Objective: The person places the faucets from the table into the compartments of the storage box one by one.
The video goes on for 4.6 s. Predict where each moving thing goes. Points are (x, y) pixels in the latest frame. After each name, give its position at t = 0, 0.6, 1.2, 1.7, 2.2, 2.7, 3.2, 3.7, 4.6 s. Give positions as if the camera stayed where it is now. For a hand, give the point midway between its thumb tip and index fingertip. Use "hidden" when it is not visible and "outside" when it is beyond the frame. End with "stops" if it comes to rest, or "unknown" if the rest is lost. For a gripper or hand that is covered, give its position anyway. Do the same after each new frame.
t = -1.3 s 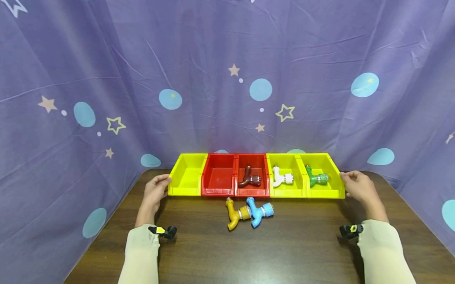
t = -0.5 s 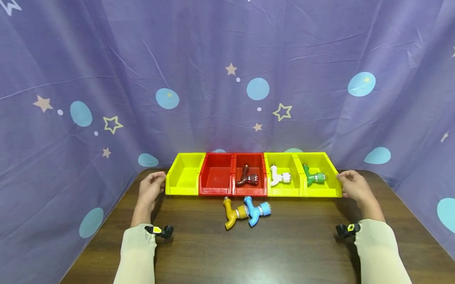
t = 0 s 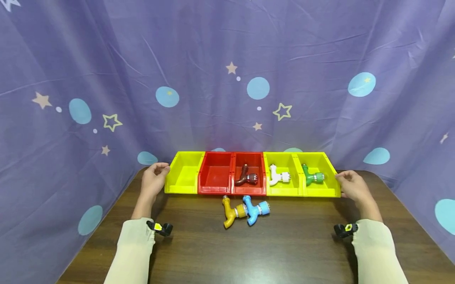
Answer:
mustard yellow faucet: (233, 213) (233, 213) (233, 213) (233, 213) (233, 213) (236, 213) (237, 213) (238, 212) (226, 184)
left hand: (163, 166) (187, 167) (210, 184) (221, 202) (228, 221) (228, 227) (229, 227) (228, 226) (218, 199)

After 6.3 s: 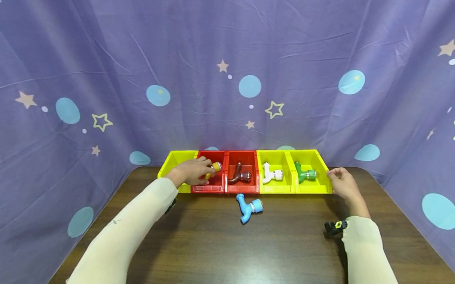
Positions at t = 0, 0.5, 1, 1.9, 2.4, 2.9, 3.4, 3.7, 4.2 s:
left hand: (205, 180) (204, 181) (206, 182) (207, 179) (212, 182) (223, 191) (237, 205) (242, 213) (245, 220)

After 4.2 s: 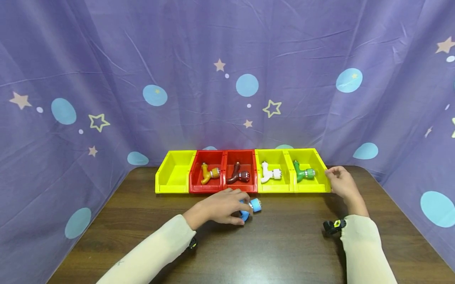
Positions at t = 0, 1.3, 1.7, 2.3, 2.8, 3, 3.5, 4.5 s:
light blue faucet: (250, 208) (252, 210) (249, 205) (239, 194) (226, 181) (218, 177) (201, 171) (179, 168)
left hand: (244, 220) (244, 226) (239, 221) (230, 209) (218, 196) (211, 191) (195, 185) (173, 181)

